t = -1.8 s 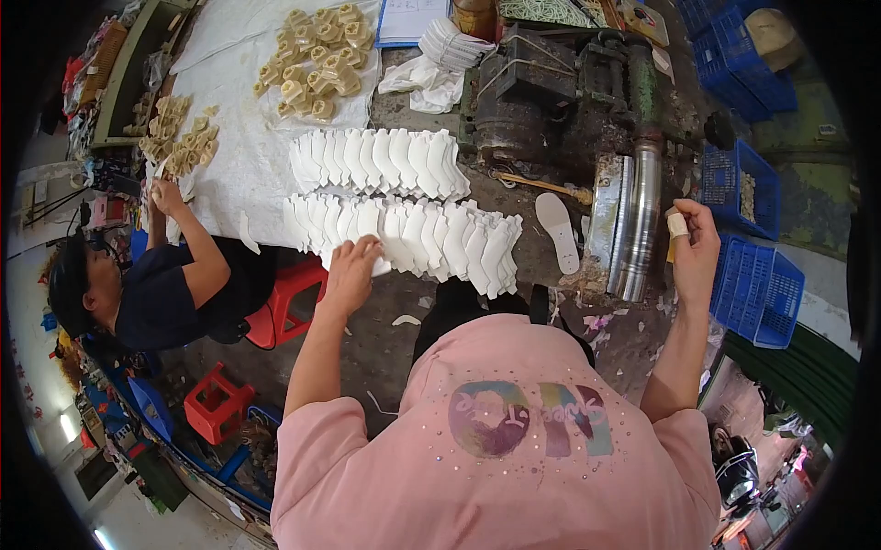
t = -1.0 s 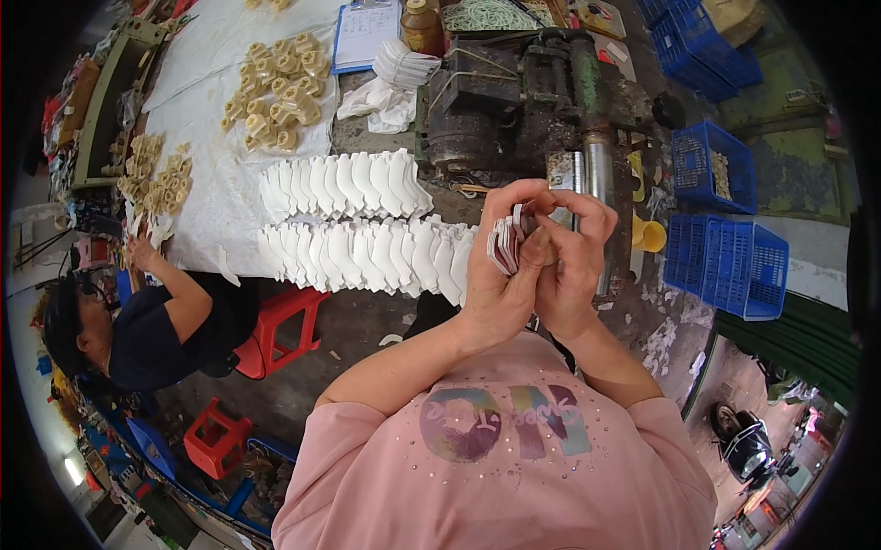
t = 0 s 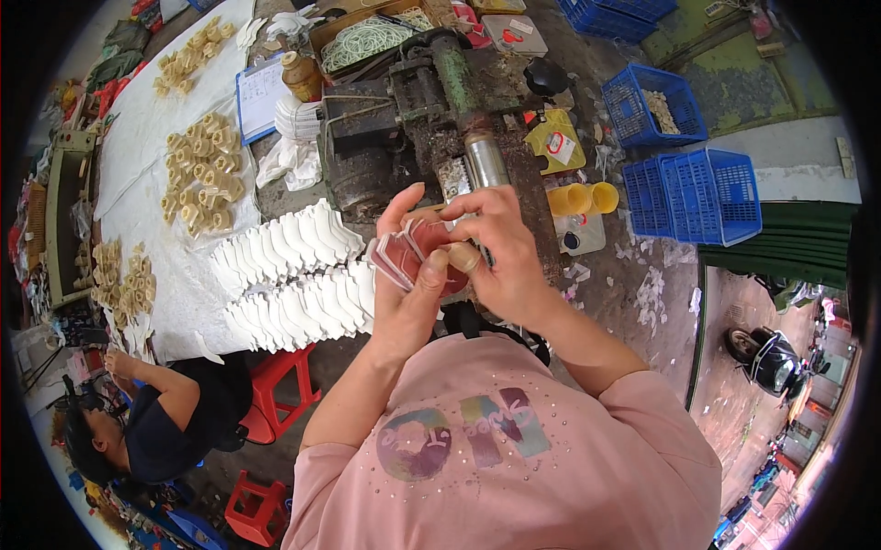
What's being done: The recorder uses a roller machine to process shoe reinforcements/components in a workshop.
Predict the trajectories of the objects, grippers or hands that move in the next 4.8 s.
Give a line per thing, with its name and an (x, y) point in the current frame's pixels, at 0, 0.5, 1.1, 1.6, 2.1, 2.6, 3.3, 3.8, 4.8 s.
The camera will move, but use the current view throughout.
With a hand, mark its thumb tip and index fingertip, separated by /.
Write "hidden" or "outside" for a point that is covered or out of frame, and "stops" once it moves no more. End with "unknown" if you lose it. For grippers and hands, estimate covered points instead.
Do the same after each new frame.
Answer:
stack of pink-and-white shoe pieces: (410, 254) (466, 271) (275, 318) (303, 295) (418, 260) (434, 252) (463, 249) (285, 348) (351, 249)
curved pink-and-white shoe piece: (434, 241) (530, 205) (260, 318) hidden hidden hidden hidden hidden hidden
curved pink-and-white shoe piece: hidden hidden hidden hidden hidden hidden (479, 230) (263, 323) hidden
left hand: (435, 243)/(407, 191) (447, 279)/(466, 229) (270, 320)/(265, 298) (330, 296)/(321, 263) (437, 255)/(416, 203) (463, 248)/(444, 195) (441, 269)/(449, 222) (277, 359)/(281, 336) (386, 228)/(378, 200)
right hand: (447, 244)/(456, 231) (542, 192)/(549, 192) (545, 180)/(541, 161) (448, 247)/(435, 234) (428, 248)/(426, 228) (448, 244)/(456, 236) (553, 186)/(550, 175) (546, 166)/(544, 149) (462, 243)/(462, 232)

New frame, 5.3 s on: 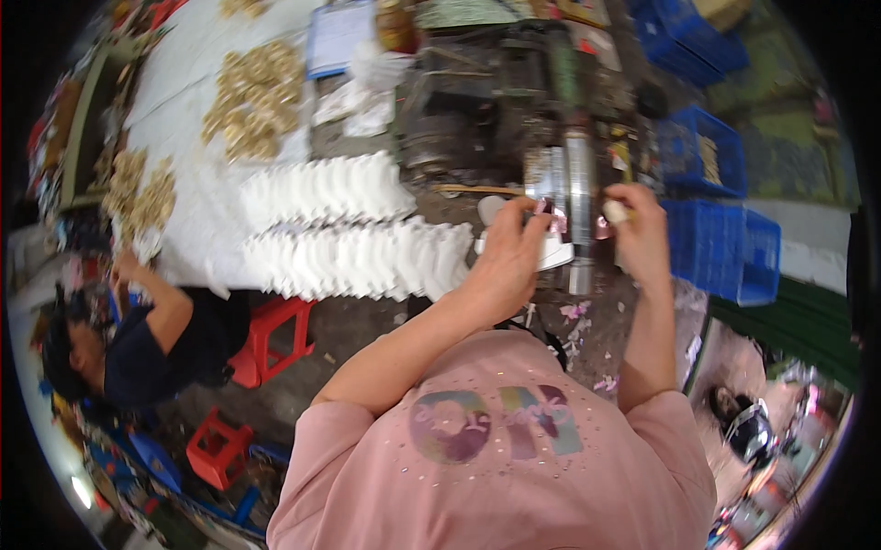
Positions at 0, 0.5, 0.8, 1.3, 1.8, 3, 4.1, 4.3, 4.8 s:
stack of pink-and-white shoe pieces: (553, 253) (292, 280) (301, 260) (444, 239) (436, 214) (309, 254) (547, 258) (500, 236) (274, 288)
curved pink-and-white shoe piece: (556, 220) (273, 259) hidden hidden hidden hidden hidden hidden hidden
curved pink-and-white shoe piece: hidden hidden hidden (464, 222) (622, 197) hidden hidden hidden hidden
curved pink-and-white shoe piece: hidden hidden hidden hidden hidden hidden (552, 218) (532, 225) (264, 258)
left hand: (523, 254)/(551, 216) (285, 290)/(290, 267) (307, 267)/(310, 245) (486, 237)/(482, 186) (464, 223)/(468, 198) (320, 258)/(327, 235) (526, 263)/(551, 219) (493, 246)/(508, 218) (265, 292)/(270, 276)
right hand: (613, 205)/(612, 193) (620, 193)/(621, 179) (607, 206)/(604, 187) (470, 239)/(478, 221) (646, 204)/(648, 196) (595, 213)/(591, 194) (605, 216)/(601, 208) (627, 206)/(625, 188) (631, 188)/(631, 172)

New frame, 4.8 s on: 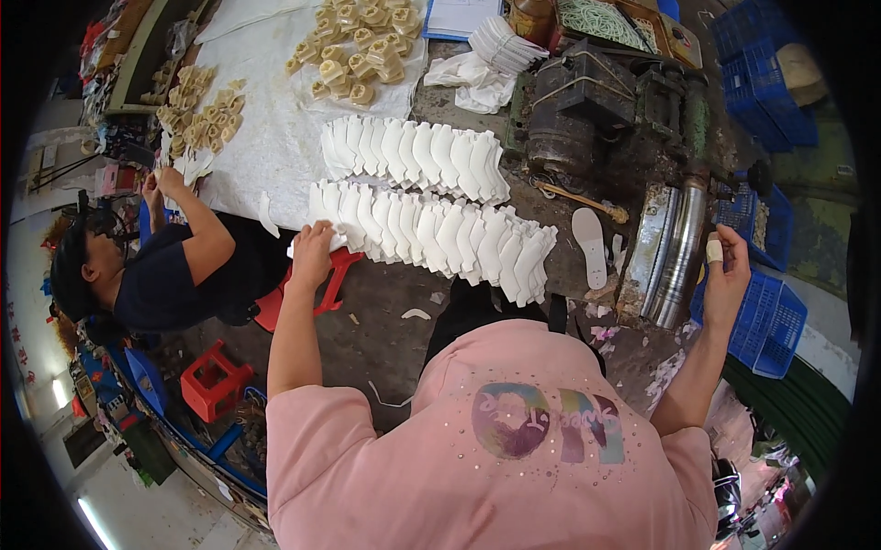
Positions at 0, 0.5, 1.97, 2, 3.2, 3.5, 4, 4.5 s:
stack of pink-and-white shoe pieces: (332, 242) (473, 215) (312, 234) (315, 234) (546, 189) (646, 244) (636, 242) (589, 224)
curved pink-and-white shoe piece: hidden (510, 236) (315, 211) (315, 208) hidden hidden hidden hidden
curved shiny pink shoe piece: hidden hidden hidden hidden (711, 242) (717, 247) (727, 255) (735, 263)
left hand: (320, 245)/(330, 229) (491, 209)/(508, 206) (305, 234)/(313, 212) (306, 240)/(316, 219) (573, 194)/(574, 177) (672, 263)/(677, 224) (662, 254)/(666, 216) (602, 230)/(610, 209)
right hand: (713, 241)/(716, 226) (592, 262)/(594, 239) (719, 250)/(724, 227) (718, 249)/(724, 225) (708, 249)/(711, 246) (656, 264)/(665, 265) (642, 255)/(658, 246) (723, 264)/(727, 260)

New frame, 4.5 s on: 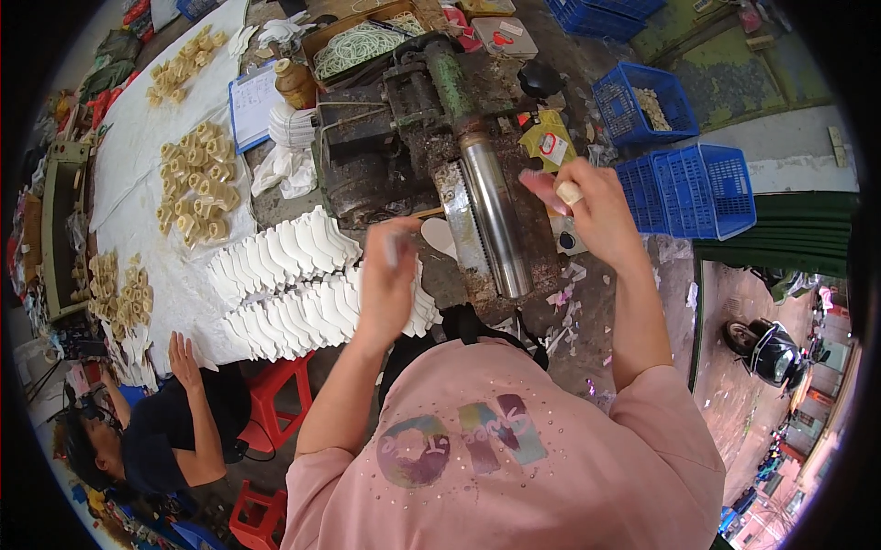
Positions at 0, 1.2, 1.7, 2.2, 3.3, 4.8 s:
stack of pink-and-white shoe pieces: (396, 247) (343, 239) (381, 243) (486, 267) (373, 267) (300, 272)
curved shiny pink shoe piece: (542, 188) hidden (159, 307) stops
curved pink-and-white shoe piece: hidden hidden (443, 215) (483, 239) hidden hidden
curved pink-and-white shoe piece: hidden hidden hidden hidden (389, 257) (289, 244)
left hand: (412, 244)/(409, 221) (355, 250)/(357, 226) (402, 237)/(408, 223) (472, 283)/(482, 240) (386, 267)/(414, 232) (293, 290)/(301, 266)
right hand: (568, 188)/(569, 181) (539, 199)/(531, 181) (463, 229)/(464, 219) (541, 204)/(535, 193) (406, 272)/(393, 247) (532, 182)/(530, 167)

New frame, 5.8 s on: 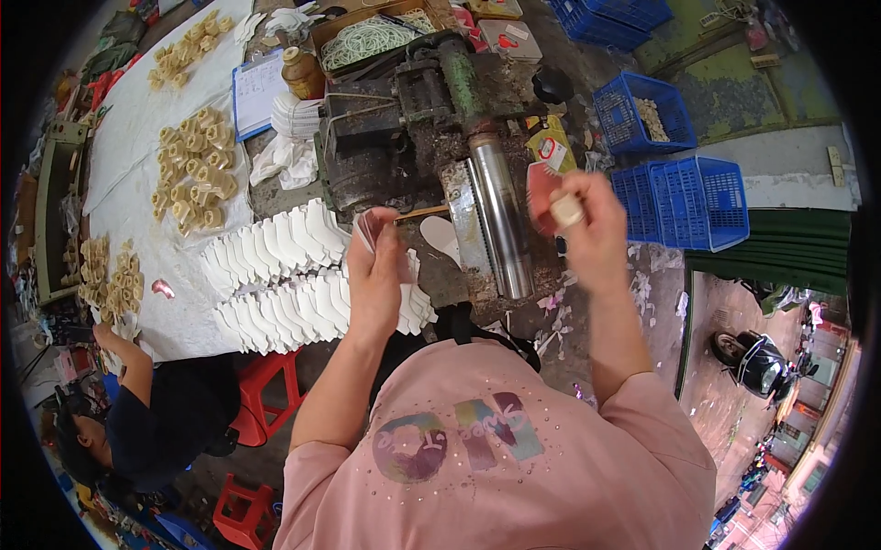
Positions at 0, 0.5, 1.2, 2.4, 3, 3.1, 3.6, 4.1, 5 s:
stack of pink-and-white shoe pieces: (369, 231) (441, 255) (278, 247) (464, 235) (259, 262) (271, 269) (363, 259) (451, 254) (251, 265)
curved pink-and-white shoe piece: (542, 195) (468, 243) hidden hidden hidden hidden hidden hidden hidden
curved pink-and-white shoe piece: hidden hidden hidden (487, 233) (247, 246) (251, 247) hidden hidden hidden
curved pink-and-white shoe piece: hidden hidden hidden hidden hidden hidden (400, 268) (548, 220) (224, 259)
left hand: (389, 228)/(398, 218) (439, 268)/(444, 235) (288, 243)/(291, 235) (470, 240)/(458, 225) (262, 260)/(257, 254) (271, 269)/(267, 263) (368, 254)/(389, 226) (463, 256)/(463, 235) (252, 265)/(249, 258)
right hand: (546, 201)/(548, 199) (541, 196)/(542, 187) (488, 211)/(486, 200) (533, 215)/(528, 204) (538, 180)/(538, 168) (540, 175)/(541, 163) (384, 273)/(375, 250) (573, 222)/(566, 216) (555, 188)/(553, 181)

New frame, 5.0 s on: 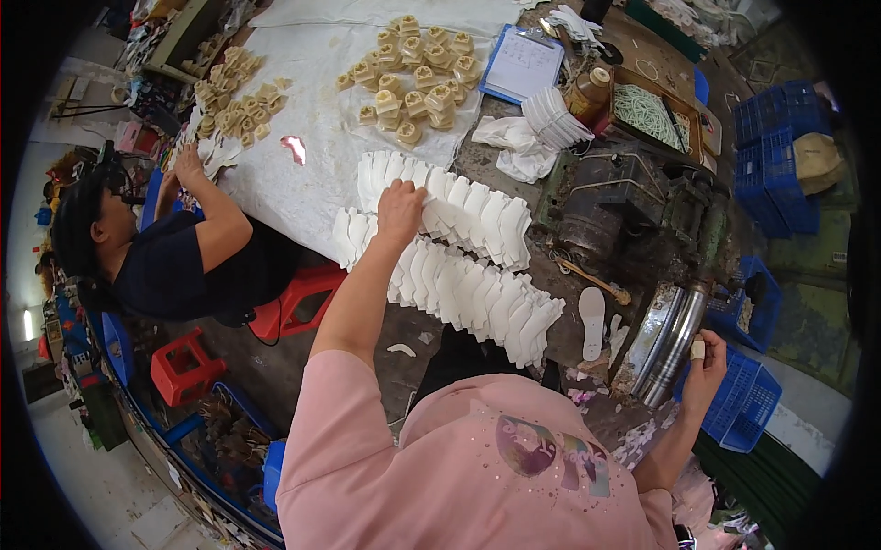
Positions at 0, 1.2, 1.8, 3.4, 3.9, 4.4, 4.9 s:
stack of pink-and-white shoe pieces: (417, 202) (614, 289) (610, 310) (631, 323) (629, 335) (433, 191) (392, 180)
curved pink-and-white shoe piece: hidden (677, 344) (631, 340) hidden hidden hidden hidden
curved pink-and-white shoe piece: hidden hidden hidden (638, 327) (665, 363) (460, 188) (389, 162)
left hand: (418, 202)/(421, 194) (635, 296)/(629, 285) (617, 321)/(616, 313) (640, 319)/(636, 307) (628, 344)/(637, 324) (451, 189)/(449, 181) (403, 182)/(405, 175)
right hand: (698, 341)/(699, 334) (673, 352)/(681, 349) (691, 344)/(695, 334) (637, 351)/(649, 348) (677, 358)/(678, 350) (698, 337)/(701, 331) (705, 336)/(709, 328)

